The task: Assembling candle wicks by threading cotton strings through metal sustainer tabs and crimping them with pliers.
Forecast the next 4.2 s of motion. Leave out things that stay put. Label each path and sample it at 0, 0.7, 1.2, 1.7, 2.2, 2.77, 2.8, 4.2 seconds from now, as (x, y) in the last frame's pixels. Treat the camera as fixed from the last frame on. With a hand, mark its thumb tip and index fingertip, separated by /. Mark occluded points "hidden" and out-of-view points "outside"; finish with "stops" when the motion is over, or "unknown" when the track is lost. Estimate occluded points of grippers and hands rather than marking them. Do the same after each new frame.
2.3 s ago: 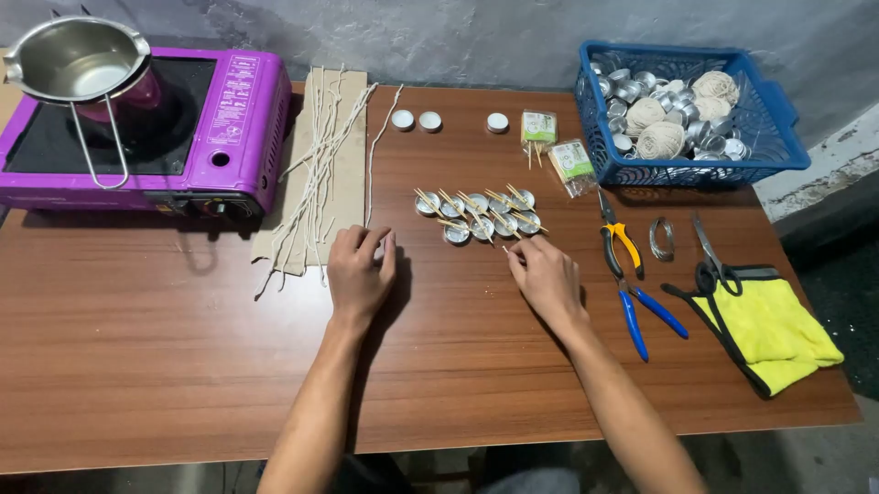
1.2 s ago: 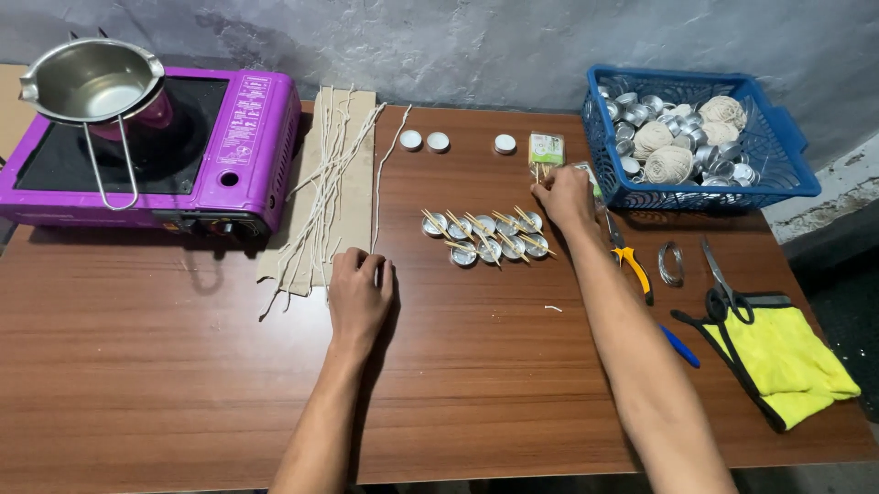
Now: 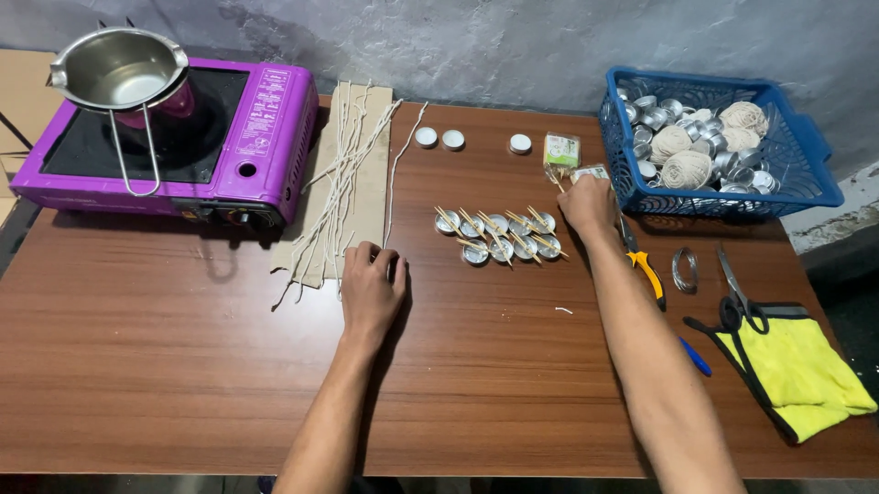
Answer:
wooden toothpick: (559, 182) (566, 183) (560, 193) (559, 197) (565, 207) (569, 246) (569, 246) (510, 285)
wooden toothpick: hidden hidden hidden hidden hidden (583, 218) (583, 218) (533, 284)
left hand: (400, 260)/(394, 259) (401, 261)/(395, 259) (401, 261)/(395, 258) (402, 260)/(395, 259) (402, 259)/(395, 257) (399, 257)/(393, 254) (398, 257)/(394, 254) (427, 268)/(430, 261)
right hand: (568, 196)/(573, 197) (569, 198)/(570, 190) (573, 197)/(572, 188) (575, 200)/(568, 202) (574, 213)/(586, 211) (589, 220)/(590, 224) (589, 220)/(589, 222) (527, 292)/(529, 285)

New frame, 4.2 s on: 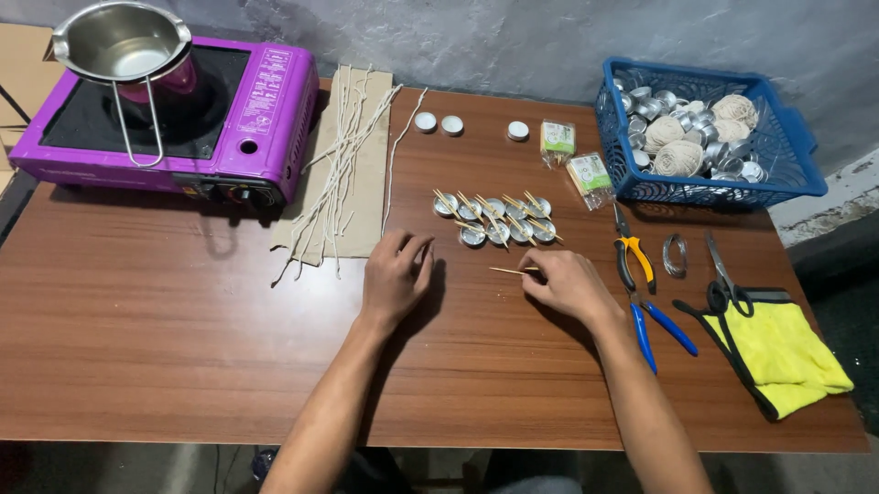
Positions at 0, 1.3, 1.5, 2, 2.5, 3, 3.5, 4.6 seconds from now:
wooden toothpick: (508, 270) (508, 279) (506, 279) (505, 282) (498, 281) stops
wooden toothpick: (530, 269) hidden hidden (505, 287) (499, 286) stops
left hand: (427, 251)/(430, 244) (460, 269)/(459, 266) (459, 268)/(457, 266) (463, 269)/(459, 267) (478, 280)/(479, 275) (478, 289)/(480, 287) (480, 288)/(479, 285) (489, 287)/(492, 287)
right hand: (524, 277)/(526, 270) (513, 286)/(518, 280) (513, 285)/(515, 280) (510, 290)/(510, 284) (508, 288)/(512, 287) (502, 292)/(506, 289) (501, 290)/(500, 287) (509, 289)/(504, 286)

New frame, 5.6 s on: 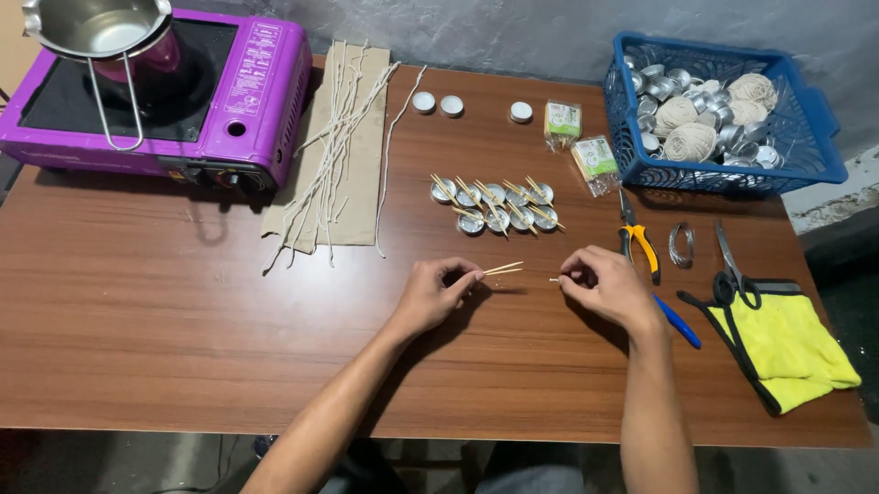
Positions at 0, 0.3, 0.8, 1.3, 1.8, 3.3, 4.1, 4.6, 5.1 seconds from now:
short white wick piece: (555, 280) (558, 282) (530, 261) (514, 268) (501, 274) (500, 283) stops
left hand: (480, 277)/(483, 274) (480, 274)/(484, 272) (480, 274)/(486, 273) (481, 276)/(488, 272) (480, 278)/(490, 273) (479, 281)/(488, 275) (490, 288)/(499, 282) stops
right hand: (564, 280)/(566, 271) (567, 285)/(568, 281) (533, 265)/(532, 260) (515, 273)/(512, 267) (501, 282)/(499, 254) (503, 285)/(495, 280) (503, 288)/(497, 279) (505, 281)/(494, 266) (509, 276)/(499, 265)

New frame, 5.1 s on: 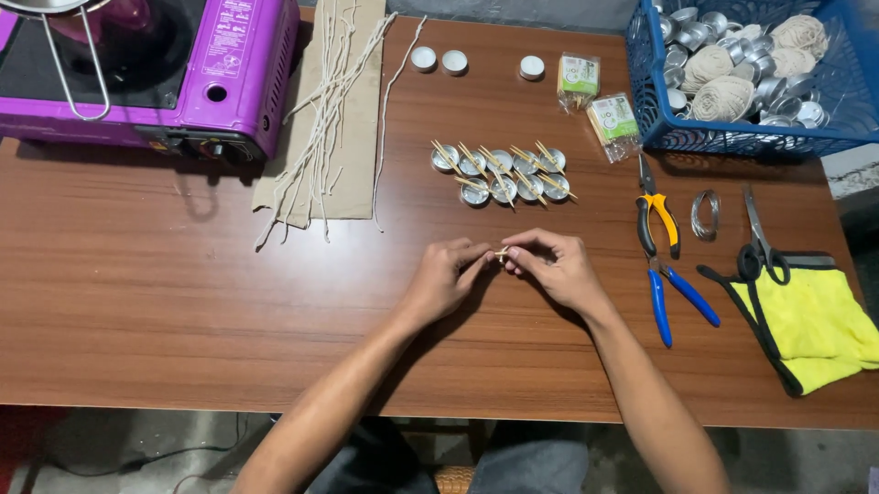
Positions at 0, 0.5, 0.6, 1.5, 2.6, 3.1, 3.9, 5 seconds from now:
left hand: (492, 258)/(502, 258) (494, 260)/(503, 257) (494, 259)/(501, 256) (494, 262)/(501, 258) (486, 267)/(496, 261) (489, 259)/(493, 252) (488, 260)/(489, 255) (475, 259)/(480, 259)
right hand: (513, 251)/(503, 239) (510, 250)/(504, 243) (510, 250)/(504, 244) (512, 258)/(502, 245) (511, 256)/(505, 252) (513, 252)/(506, 250) (520, 255)/(507, 249) (575, 215)/(573, 205)

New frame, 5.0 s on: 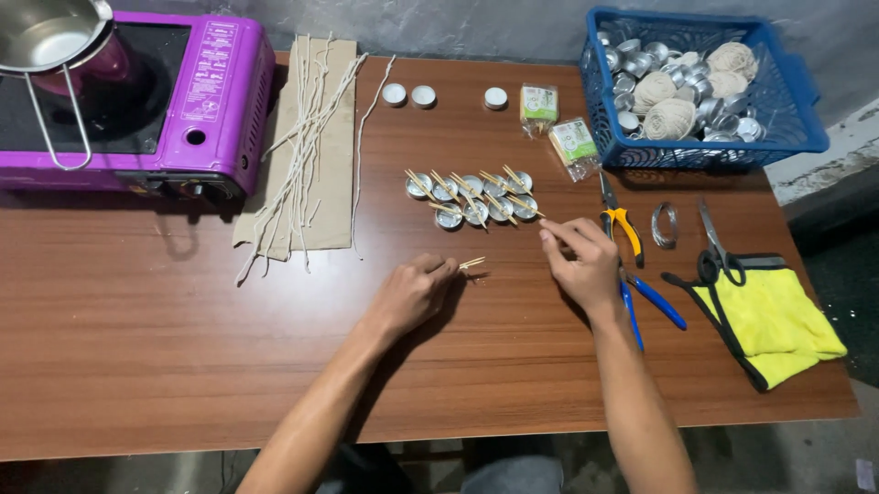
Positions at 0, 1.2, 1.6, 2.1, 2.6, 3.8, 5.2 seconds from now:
short white wick piece: (464, 266) (465, 268) (467, 270) (492, 275) (494, 278) (495, 284) (497, 285)
wooden toothpick: (470, 262) (469, 264) (471, 266) (496, 272) (497, 275) (497, 283) (497, 283)
wooden toothpick: (470, 265) (470, 267) (472, 268) (496, 275) (497, 278) (497, 286) (497, 286)
coil of silver wire: (665, 225) (668, 227) (620, 251) (507, 309) stops
left hand: (451, 280)/(456, 279) (452, 280)/(454, 280) (454, 285)/(457, 283) (478, 292)/(480, 292) stops
right hand: (543, 232)/(539, 223) (690, 231)/(689, 231) (646, 230)/(645, 228) (525, 278)/(533, 249) (516, 282)/(503, 271) (501, 291)/(494, 278) (504, 287)/(501, 285)

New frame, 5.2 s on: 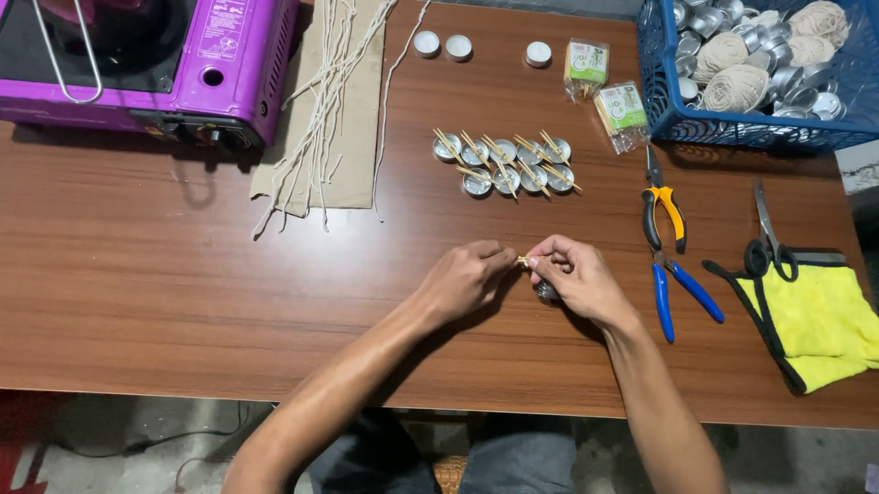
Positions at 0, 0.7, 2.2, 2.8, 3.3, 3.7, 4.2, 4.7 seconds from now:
left hand: (508, 270)/(510, 272) (510, 271)/(522, 274) (504, 275)/(514, 289) (504, 271)/(515, 278) stops
right hand: (530, 264)/(527, 261) (529, 271)/(522, 262) (529, 283)/(528, 272) (532, 270)/(527, 264) (526, 271)/(524, 267) (520, 271)/(520, 266) (518, 271)/(519, 265) (526, 274)/(517, 267)

